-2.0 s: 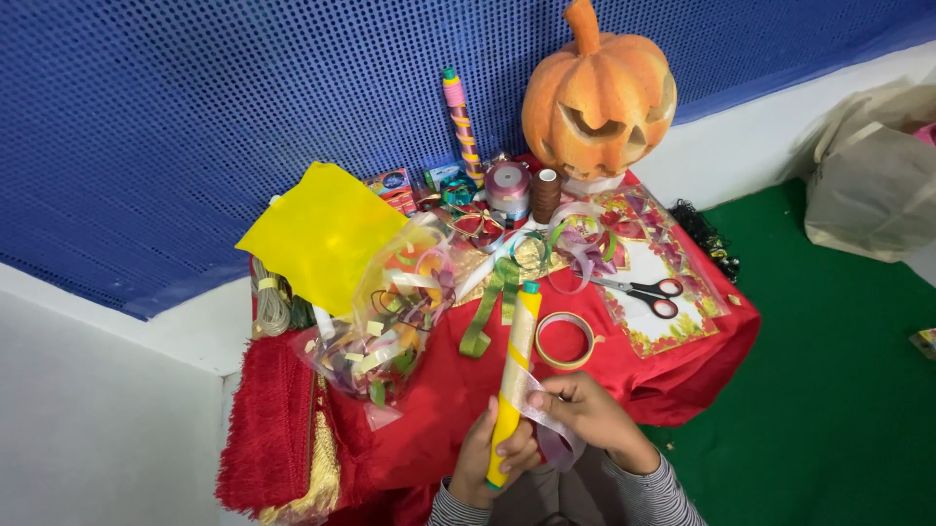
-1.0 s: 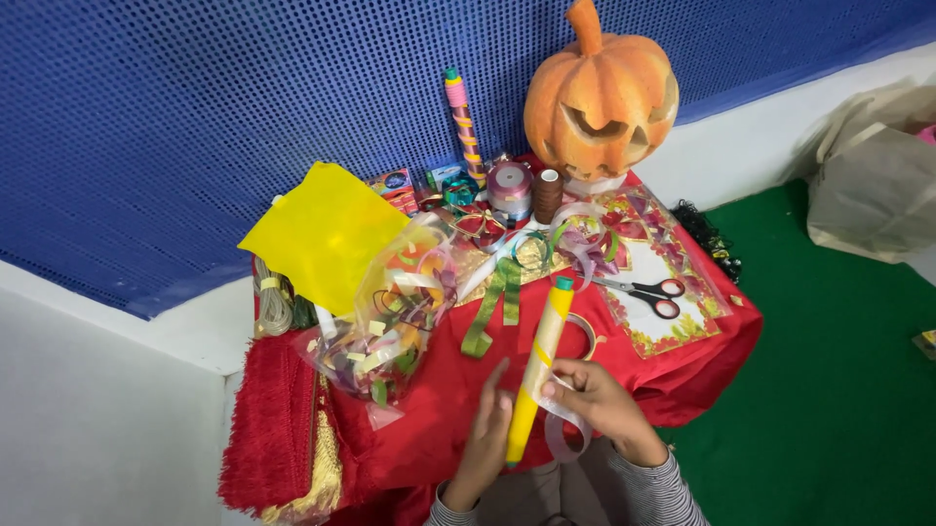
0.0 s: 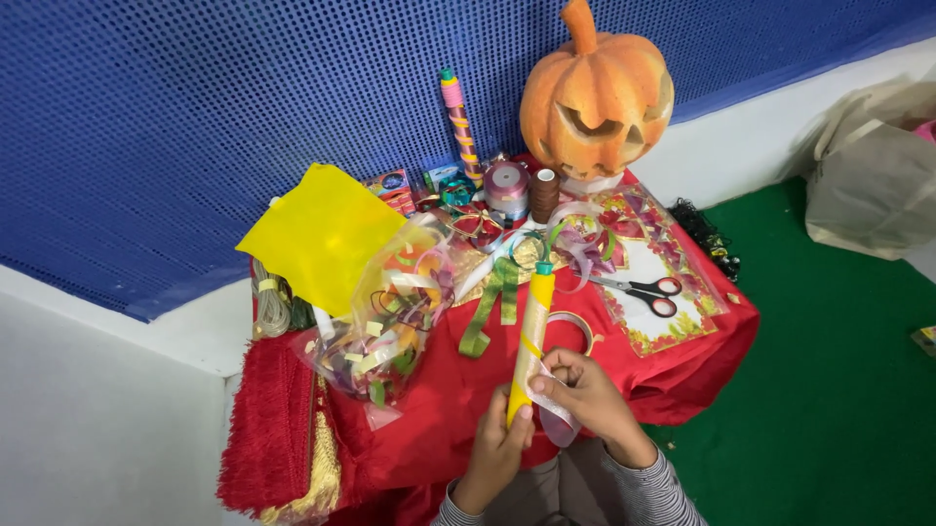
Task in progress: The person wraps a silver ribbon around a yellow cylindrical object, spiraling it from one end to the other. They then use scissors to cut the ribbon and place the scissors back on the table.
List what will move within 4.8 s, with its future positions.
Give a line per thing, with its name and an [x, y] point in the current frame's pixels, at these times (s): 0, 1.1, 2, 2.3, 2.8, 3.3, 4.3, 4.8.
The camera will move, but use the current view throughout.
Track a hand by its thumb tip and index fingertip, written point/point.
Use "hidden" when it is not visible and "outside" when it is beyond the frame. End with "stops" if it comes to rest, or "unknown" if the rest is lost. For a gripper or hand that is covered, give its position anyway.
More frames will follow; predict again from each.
silver ribbon: [544, 399] [537, 396] [545, 399] [548, 409] [544, 416] [547, 405] [535, 407] [544, 418]
left hand: [526, 406]/[528, 402] [519, 400]/[512, 375] [516, 403]/[533, 387] [514, 406]/[542, 386] [512, 409]/[545, 392] [521, 400]/[533, 401] [497, 384]/[544, 406] [503, 387]/[534, 432]
right hand: [532, 382]/[538, 384] [530, 385]/[536, 387] [545, 384]/[549, 390] [540, 384]/[547, 389] [533, 393]/[518, 389] [536, 382]/[524, 369] [529, 386]/[539, 397] [532, 395]/[519, 384]

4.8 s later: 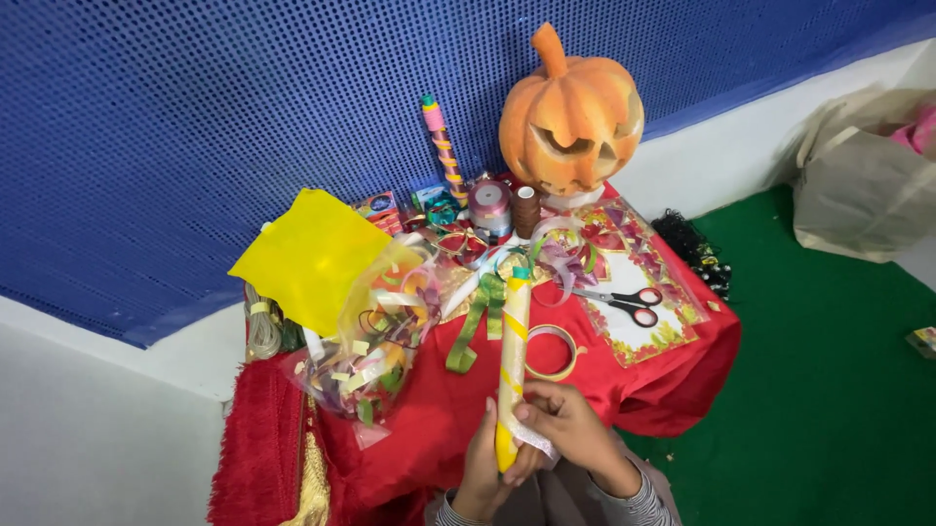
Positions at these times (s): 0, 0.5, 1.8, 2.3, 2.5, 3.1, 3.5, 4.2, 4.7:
yellow cylinder with green tips: [512, 373] [538, 361] [526, 356] [529, 362] [531, 364] [529, 383] [489, 403] [479, 403] [472, 377]
silver ribbon: [528, 432] [552, 421] [542, 425] [547, 434] [550, 436] [557, 449] [535, 456] [525, 453] [545, 412]
left hand: [487, 403]/[518, 448] [527, 410]/[543, 444] [505, 401]/[533, 441] [504, 406]/[535, 450] [509, 410]/[543, 453] [510, 420]/[522, 405] [510, 417]/[514, 417] [486, 406]/[505, 414] [487, 382]/[505, 377]
right hand: [514, 410]/[503, 400] [540, 392]/[532, 385] [529, 405]/[517, 413] [531, 412]/[522, 417] [535, 414]/[525, 417] [537, 432]/[536, 434] [517, 448]/[515, 437] [527, 436]/[534, 444] [546, 404]/[531, 411]

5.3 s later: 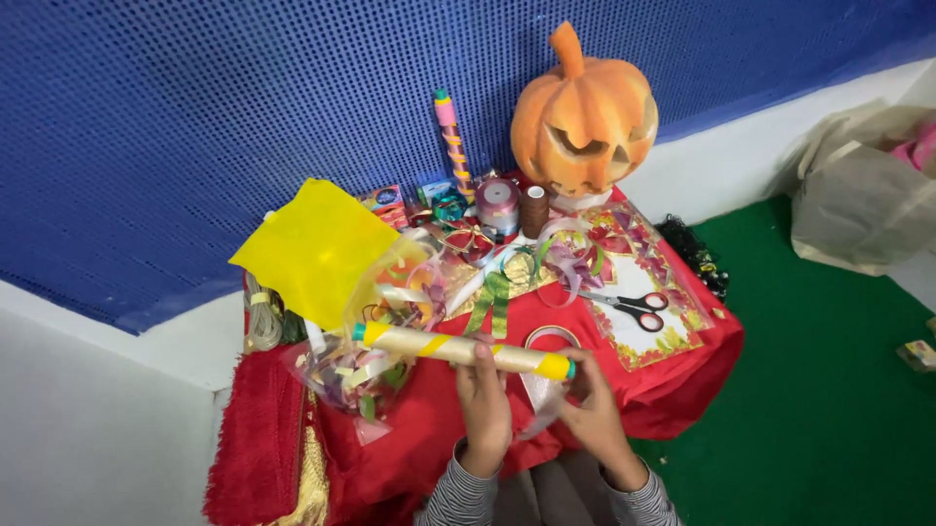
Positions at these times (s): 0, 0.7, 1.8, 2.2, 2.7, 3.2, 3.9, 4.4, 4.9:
yellow cylinder with green tips: [464, 351] [465, 346] [471, 359] [479, 351] [485, 335] [489, 351] [495, 354] [491, 372] [488, 383]
silver ribbon: [538, 389] [538, 402] [563, 388] [556, 370] [539, 382] [563, 389] [586, 364] [571, 378] [563, 410]
left hand: [478, 349]/[491, 343] [474, 342]/[495, 336] [496, 353]/[502, 346] [506, 349]/[510, 342] [490, 325]/[496, 315] [519, 346]/[522, 340] [525, 352]/[530, 356] [518, 369]/[525, 373] [515, 389]/[521, 391]
right hand: [551, 396]/[556, 356] [556, 419]/[541, 401] [568, 399]/[572, 392] [566, 375]/[565, 370] [539, 419]/[547, 406] [580, 426]/[578, 410] [591, 350]/[590, 354] [572, 349]/[573, 360] [550, 384]/[553, 393]

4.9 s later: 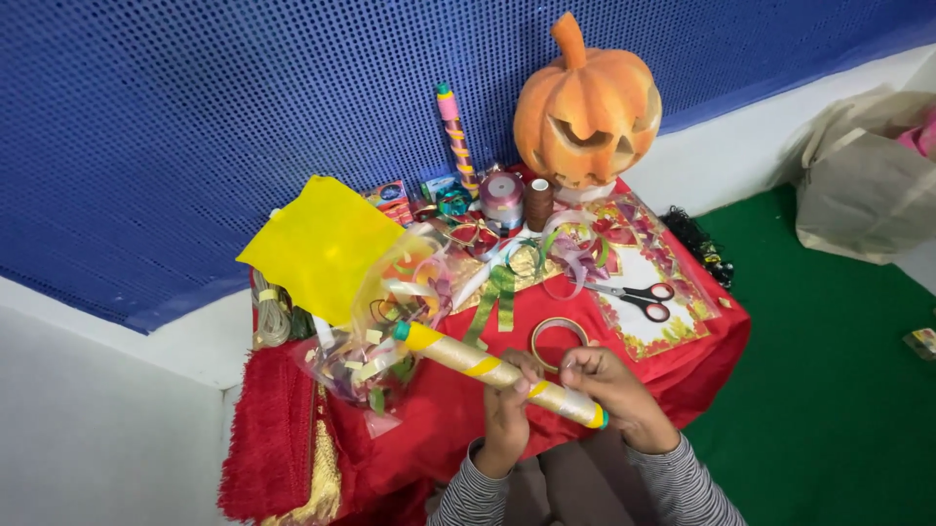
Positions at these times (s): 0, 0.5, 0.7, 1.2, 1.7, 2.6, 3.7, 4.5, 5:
yellow cylinder with green tips: [499, 374] [501, 385] [498, 383] [485, 352] [472, 361] [491, 364] [484, 339] [481, 345] [482, 357]
silver ribbon: [573, 400] [566, 410] [563, 411] [553, 383] [544, 378] [566, 390] [555, 372] [554, 372] [564, 381]
left hand: [526, 379]/[532, 382] [541, 397]/[547, 396] [539, 397]/[544, 395] [530, 370]/[512, 337] [536, 375]/[538, 367] [527, 373]/[548, 372] [524, 342]/[515, 374] [516, 345]/[521, 338] [511, 342]/[520, 362]
right hand: [561, 375]/[563, 384] [553, 382]/[557, 400] [548, 385]/[535, 399] [560, 355]/[561, 370] [550, 365]/[556, 369] [568, 370]/[566, 375] [572, 390]/[572, 383] [564, 393]/[567, 381] [573, 359]/[578, 355]

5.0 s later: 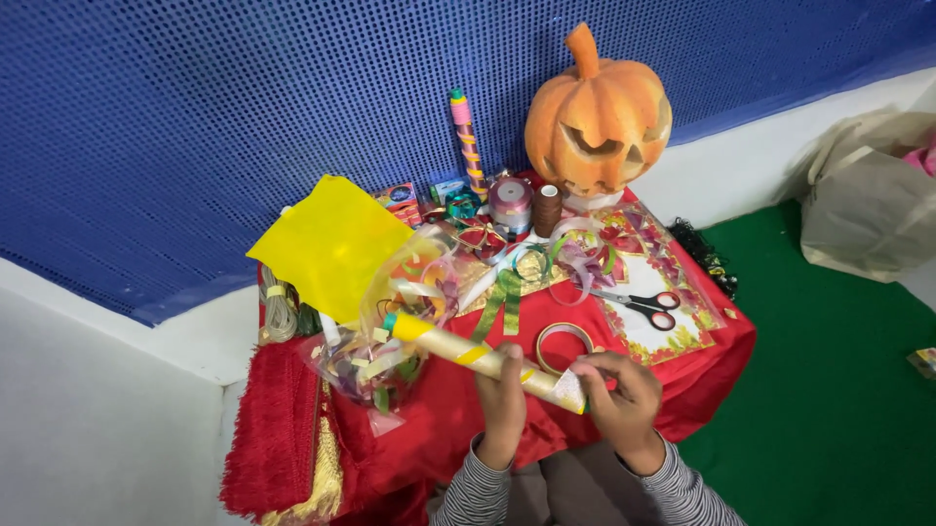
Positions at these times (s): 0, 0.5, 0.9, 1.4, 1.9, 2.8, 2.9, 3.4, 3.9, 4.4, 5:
yellow cylinder with green tips: [486, 361] [481, 356] [481, 362] [488, 373] [480, 386] [477, 384] [471, 386] [445, 381] [456, 354] [468, 363] [446, 384]
silver ribbon: [567, 387] [563, 374] [547, 376] [551, 383] [547, 400] [546, 402] [542, 403] [544, 406] [532, 405] [553, 381] [526, 389]
left hand: [515, 347]/[523, 367] [510, 336]/[516, 345] [510, 345]/[518, 349] [490, 353]/[527, 352] [437, 380]/[478, 359] [430, 375]/[484, 377] [425, 379]/[478, 380] [399, 377]/[453, 374] [424, 346]/[465, 345] [433, 351]/[479, 359] [395, 371]/[451, 387]
right hand: [577, 366]/[582, 362] [574, 353]/[575, 357] [570, 362]/[566, 362] [583, 360]/[579, 357] [593, 376]/[584, 372] [596, 394]/[585, 386] [593, 389]/[583, 387] [585, 436]/[581, 422] [541, 451]/[548, 438] [582, 367]/[574, 363] [518, 354]/[517, 361]

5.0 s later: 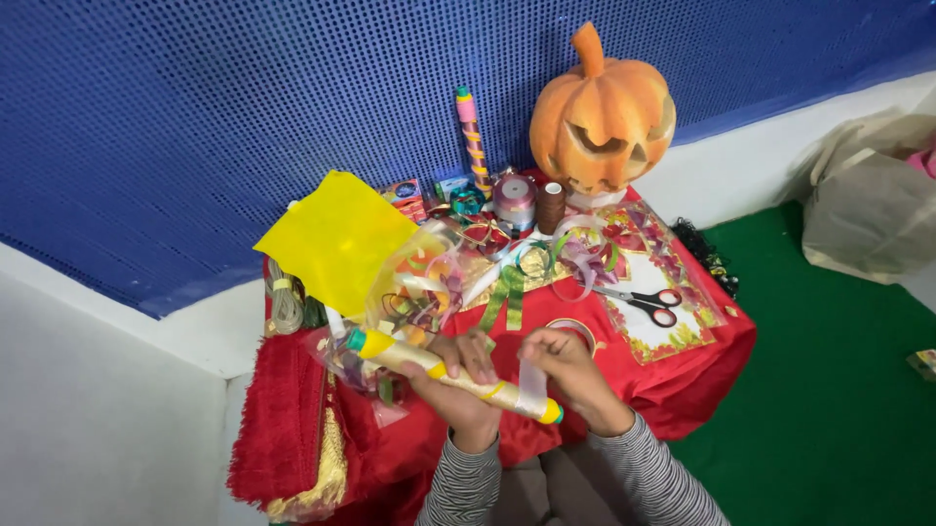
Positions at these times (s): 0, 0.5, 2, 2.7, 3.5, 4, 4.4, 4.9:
yellow cylinder with green tips: [453, 376] [436, 380] [449, 368] [471, 341] [465, 352] [455, 355] [465, 354] [463, 370]
silver ribbon: [531, 383] [508, 392] [521, 389] [534, 364] [524, 371] [516, 376] [519, 377] [514, 391]
left hand: [403, 362]/[458, 378] [371, 380]/[435, 378] [387, 353]/[439, 361] [490, 358]/[495, 327] [515, 362]/[510, 353] [485, 344]/[496, 342] [493, 346]/[498, 365] [496, 360]/[498, 372]
right hand: [523, 348]/[522, 355] [514, 400]/[519, 420] [513, 392]/[527, 359] [527, 377]/[533, 354] [531, 386]/[534, 387] [525, 393]/[530, 391] [524, 392]/[523, 393] [523, 386]/[523, 386]

